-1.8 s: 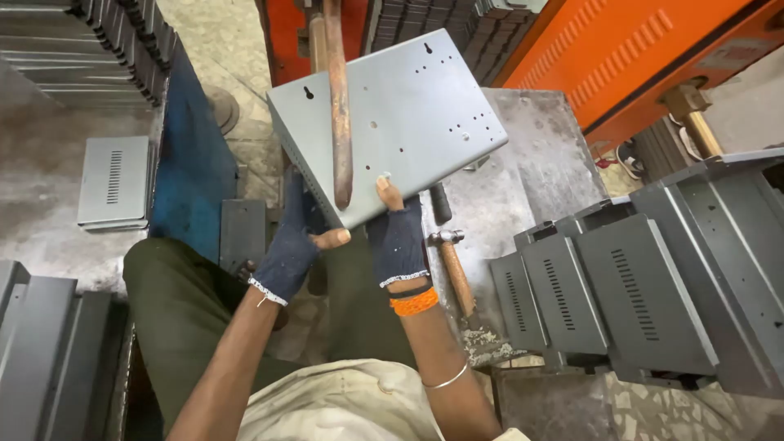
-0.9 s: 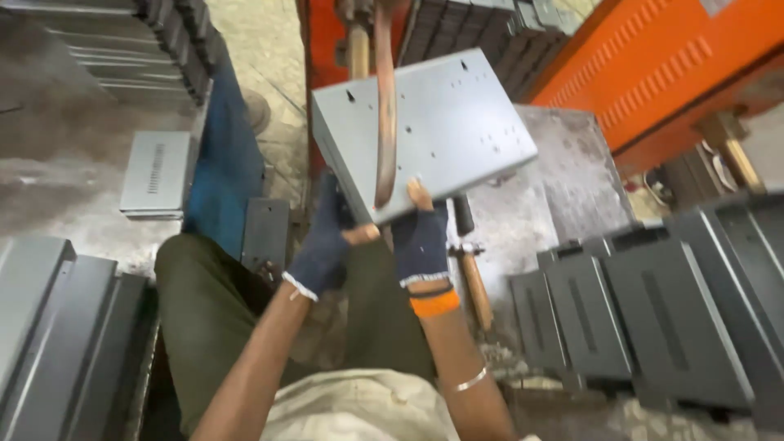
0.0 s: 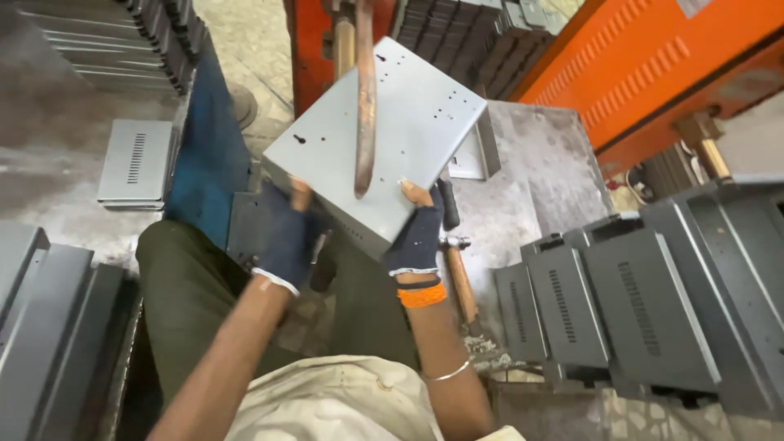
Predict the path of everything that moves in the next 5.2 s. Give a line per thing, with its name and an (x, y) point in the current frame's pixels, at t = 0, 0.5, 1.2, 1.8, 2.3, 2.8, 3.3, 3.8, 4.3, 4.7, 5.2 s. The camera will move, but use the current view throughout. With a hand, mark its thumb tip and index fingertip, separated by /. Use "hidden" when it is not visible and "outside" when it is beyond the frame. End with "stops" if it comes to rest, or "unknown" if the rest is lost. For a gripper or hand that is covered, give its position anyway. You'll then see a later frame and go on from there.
gray metal chassis with vented end: (377, 145) (382, 127) (373, 115) (403, 154) (411, 136) (413, 142) (408, 143) (411, 143) (417, 143) (415, 136) (418, 132)
left hand: (306, 180)/(284, 171) (342, 184)/(278, 169) (302, 180)/(301, 173) (318, 181)/(335, 158) (331, 180)/(349, 165) (330, 190)/(343, 160) (328, 189)/(341, 169) (322, 179)/(341, 167) (326, 181)/(341, 172) (342, 182)/(346, 156) (378, 213)/(349, 166)
right hand: (409, 180)/(418, 165) (399, 180)/(413, 164) (391, 171)/(396, 152) (456, 187)/(449, 182) (456, 181)/(457, 173) (461, 185)/(461, 178) (459, 188)/(459, 178) (454, 191)/(458, 181) (451, 188)/(456, 180) (463, 174)/(461, 167) (471, 173)/(468, 172)

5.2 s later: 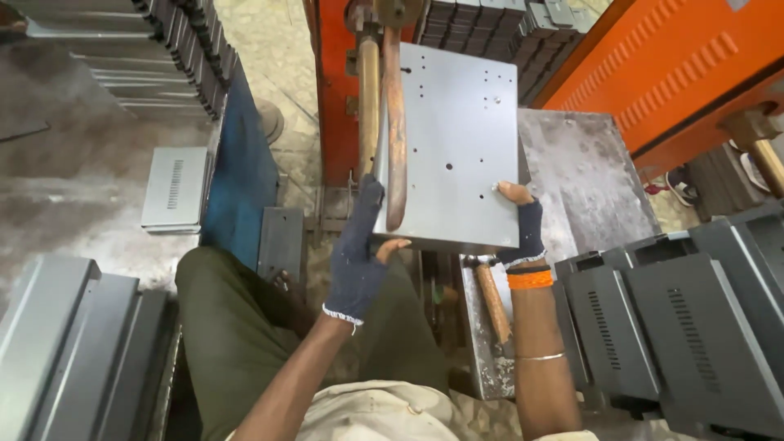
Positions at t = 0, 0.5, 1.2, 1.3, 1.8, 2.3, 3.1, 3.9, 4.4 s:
gray metal chassis with vented end: (450, 147) (435, 137) (390, 139) (380, 141) (422, 152) (383, 242) (465, 201) (467, 209) (466, 193)
left hand: (411, 235)/(381, 187) (383, 229)/(360, 188) (317, 231)/(306, 197) (304, 229)/(294, 198) (364, 240)/(343, 191) (369, 195)/(338, 173) (393, 233)/(374, 172) (387, 238)/(371, 183) (387, 227)/(368, 168)
right hand: (504, 186)/(499, 184) (489, 178)/(482, 173) (448, 184)/(446, 172) (438, 183)/(434, 171) (479, 201)/(465, 192) (449, 219)/(474, 194) (430, 174)/(444, 183) (428, 188)/(441, 197) (432, 176)/(440, 179)

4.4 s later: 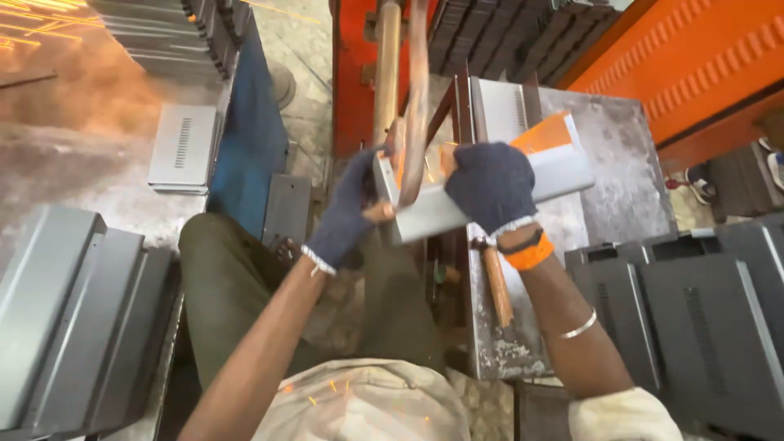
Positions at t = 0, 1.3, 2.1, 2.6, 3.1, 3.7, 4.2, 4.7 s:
gray metal chassis with vented end: (484, 184) (401, 245) (446, 263) (451, 251) (445, 253) (325, 235) (306, 156) (313, 155)
wooden-handled ball-peen hammer: (497, 284) hidden (497, 353) (406, 405) (463, 371) (521, 320) (512, 315) (512, 315)
left hand: (402, 212)/(386, 152) (280, 239)/(306, 234) (366, 245)/(363, 271) (368, 259)/(374, 274) (365, 259)/(372, 280) (369, 196)/(348, 225) (365, 146)/(346, 150) (364, 139)/(347, 146)
right hand: (450, 164)/(458, 168) (485, 234)/(487, 233) (498, 330)/(493, 335) (389, 381)/(401, 372) (433, 340)/(444, 340) (466, 261)/(484, 242) (405, 229)/(432, 165) (405, 225)/(428, 172)

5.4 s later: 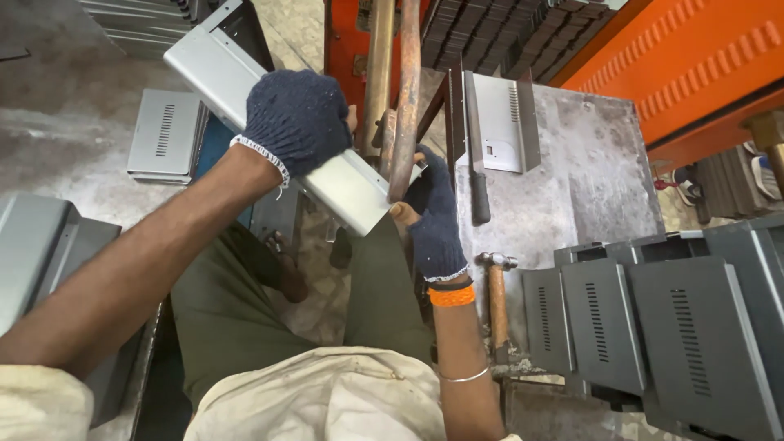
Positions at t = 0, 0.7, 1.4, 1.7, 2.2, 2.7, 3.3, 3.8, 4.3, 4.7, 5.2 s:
gray metal chassis with vented end: (284, 130) (281, 134) (299, 125) (302, 143) (273, 226) (383, 380) outside outside stops
flat file with black handle: (475, 153) (475, 153) (475, 153) (475, 153) (475, 153) (475, 153) (475, 153) (475, 153) (498, 175) (459, 426) (413, 404)
left hand: (346, 112)/(327, 117) (338, 123)/(328, 121) (362, 123)/(342, 119) (356, 134)/(337, 135) (344, 191)/(314, 216) (469, 360)/(418, 387) (548, 397)/(583, 394) (469, 365)/(453, 360) (294, 255)/(300, 227) (386, 143)/(395, 118) (392, 137)/(396, 120)
right hand: (383, 208)/(410, 157) (403, 193)/(417, 142) (464, 169)/(406, 161) (445, 190)/(406, 169) (415, 289)/(428, 196) (582, 303)/(559, 338) outside (486, 204)/(506, 178) (476, 194)/(474, 176) (399, 356)/(398, 281) (391, 347)/(383, 302)

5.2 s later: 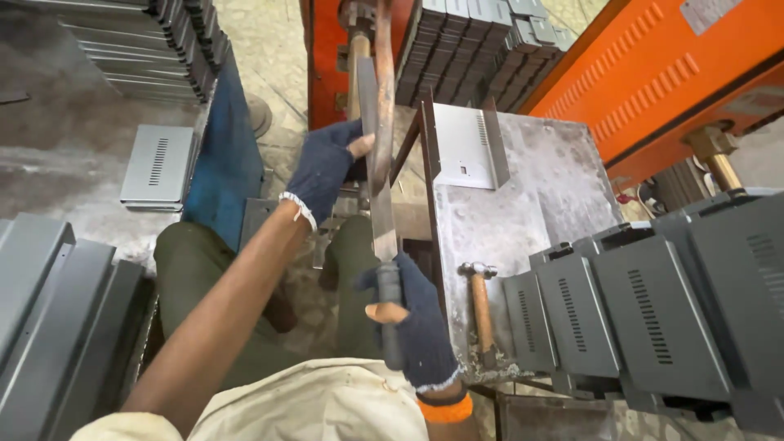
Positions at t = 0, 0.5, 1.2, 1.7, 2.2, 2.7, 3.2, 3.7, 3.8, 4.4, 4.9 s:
flat file with black handle: (382, 220) (368, 226) (366, 237) (360, 231) (358, 221) (404, 228) (460, 200) (451, 180) (445, 174) (446, 153) (459, 178)
left hand: (368, 143)/(370, 131) (367, 108)/(380, 111) (356, 121)/(368, 122) (362, 119)/(378, 114) (355, 98)/(367, 101) (341, 123)/(344, 120) (320, 156)/(323, 155) (316, 168)/(319, 170) (322, 171)/(317, 173) (307, 194)/(313, 194) (328, 201)/(332, 203)
right hand: (377, 315)/(368, 279) (363, 275)/(346, 261) (354, 293)/(338, 280) (346, 288)/(335, 272) (349, 271)/(335, 257) (387, 279)/(394, 257) (446, 243)/(463, 219) (446, 210)/(466, 196) (439, 191)/(457, 183) (441, 168)/(443, 174) (456, 214)/(466, 206)

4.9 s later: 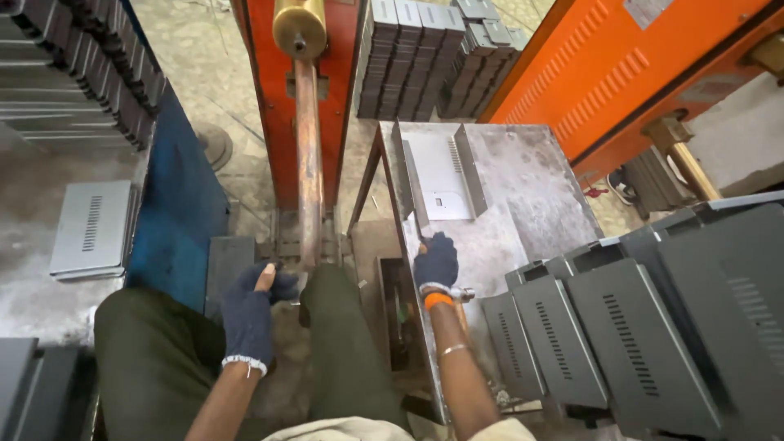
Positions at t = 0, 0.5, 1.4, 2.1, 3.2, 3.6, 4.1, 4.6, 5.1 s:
gray open-ended metal chassis: outside outside outside (130, 249) (11, 109) (480, 173) (340, 261) (340, 272) (345, 267)
small gray vented end panel: (92, 225) (92, 225) (92, 225) (65, 240) (5, 314) (167, 289) (213, 292) (272, 293) (272, 282)
left hand: (272, 272)/(278, 271) (270, 264)/(276, 260) outside (103, 249)/(40, 255) (11, 324)/(31, 278) (205, 301)/(178, 266) (257, 309)/(198, 279) (253, 293)/(284, 310) (249, 279)/(287, 284)
right hand: (422, 248)/(431, 238) (381, 259)/(389, 253) outside (195, 285)/(237, 247) (135, 283)/(219, 227) (462, 213)/(470, 212) (362, 272)/(363, 274) (346, 313)/(345, 294) (350, 311)/(345, 291)

